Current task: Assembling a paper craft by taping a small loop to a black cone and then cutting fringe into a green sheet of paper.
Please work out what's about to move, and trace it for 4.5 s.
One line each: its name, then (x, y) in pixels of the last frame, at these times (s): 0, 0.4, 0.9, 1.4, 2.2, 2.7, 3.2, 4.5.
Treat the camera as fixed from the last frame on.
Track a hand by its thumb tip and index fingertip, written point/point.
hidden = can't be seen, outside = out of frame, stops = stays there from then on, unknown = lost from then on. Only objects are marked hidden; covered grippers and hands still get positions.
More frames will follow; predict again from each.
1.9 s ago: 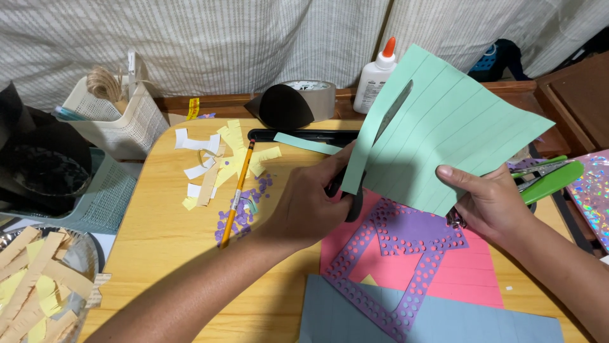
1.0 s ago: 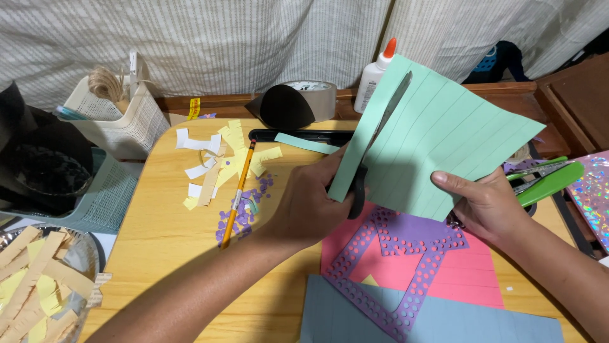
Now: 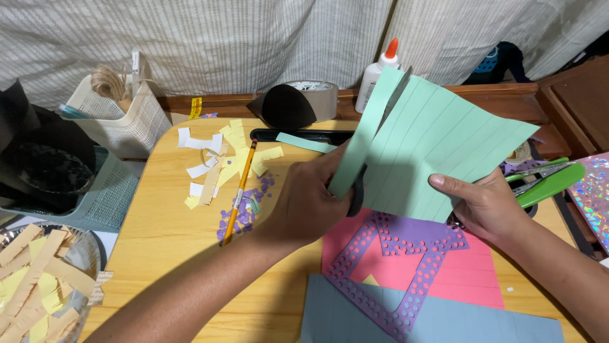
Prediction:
green lined paper sheet: (436, 143) (440, 143) (442, 144) (471, 115) (502, 101) stops
black-handled scissors: (374, 138) (368, 138) (369, 137) (368, 141) (377, 158) stops
green paper strip: hidden hidden (382, 143) (418, 261) stops
left hand: (349, 186)/(359, 164) (342, 193)/(360, 134) (341, 188)/(359, 136) (345, 190)/(355, 133) (354, 199)/(363, 149) stops
right hand: (434, 180)/(433, 144) (433, 181)/(433, 143) (434, 180)/(433, 144) (460, 157)/(473, 118) (478, 147)/(489, 115) stops

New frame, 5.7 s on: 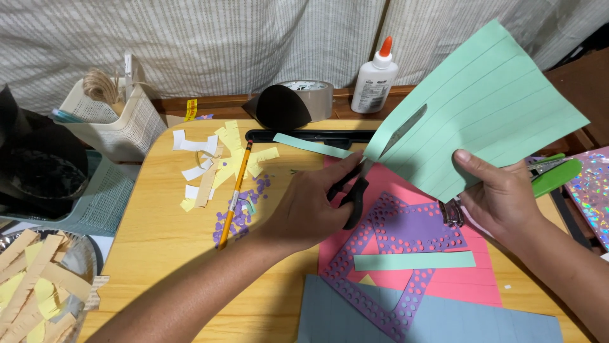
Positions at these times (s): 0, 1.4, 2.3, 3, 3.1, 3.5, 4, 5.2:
green lined paper sheet: (479, 112) (461, 124) (446, 136) (435, 143) (436, 143) (437, 144) (432, 151) (509, 103)
black-handled scissors: (369, 160) (373, 161) (373, 159) (373, 155) (373, 155) (373, 155) (372, 146) (382, 156)
green paper strip: hidden hidden hidden hidden hidden hidden (361, 155) (363, 181)
left hand: (349, 199)/(369, 154) (347, 201)/(372, 147) (352, 203)/(371, 149) (368, 200)/(367, 143) (369, 199)/(369, 141) (369, 199)/(368, 141) (365, 193)/(365, 137) (375, 212)/(369, 148)
right hand: (458, 155)/(466, 119) (445, 167)/(456, 139) (434, 173)/(443, 160) (426, 181)/(426, 144) (425, 181)/(425, 145) (425, 181)/(425, 144) (419, 188)/(417, 157) (473, 147)/(485, 110)

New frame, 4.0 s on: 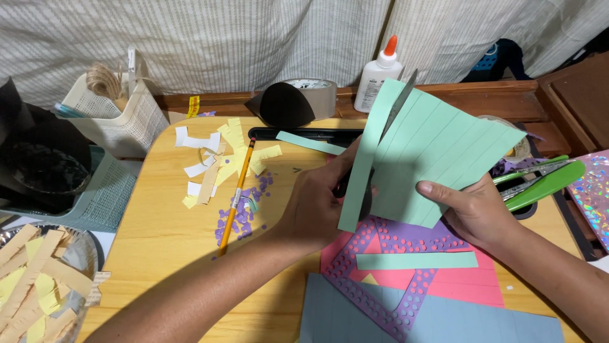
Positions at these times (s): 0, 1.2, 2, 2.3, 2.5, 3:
green lined paper sheet: (436, 151) (515, 104) (522, 103) (516, 107) stops
black-handled scissors: (377, 145) (387, 154) (390, 165) stops
green paper strip: (364, 154) (368, 180) (369, 192) stops
left hand: (369, 191)/(371, 135) (379, 211)/(374, 147) (372, 220)/(398, 156) (374, 221)/(391, 151) (375, 217)/(391, 151) (368, 207)/(396, 154)
right hand: (422, 187)/(420, 156) (478, 147)/(490, 111) (489, 142)/(503, 106) (483, 146)/(497, 107) stops

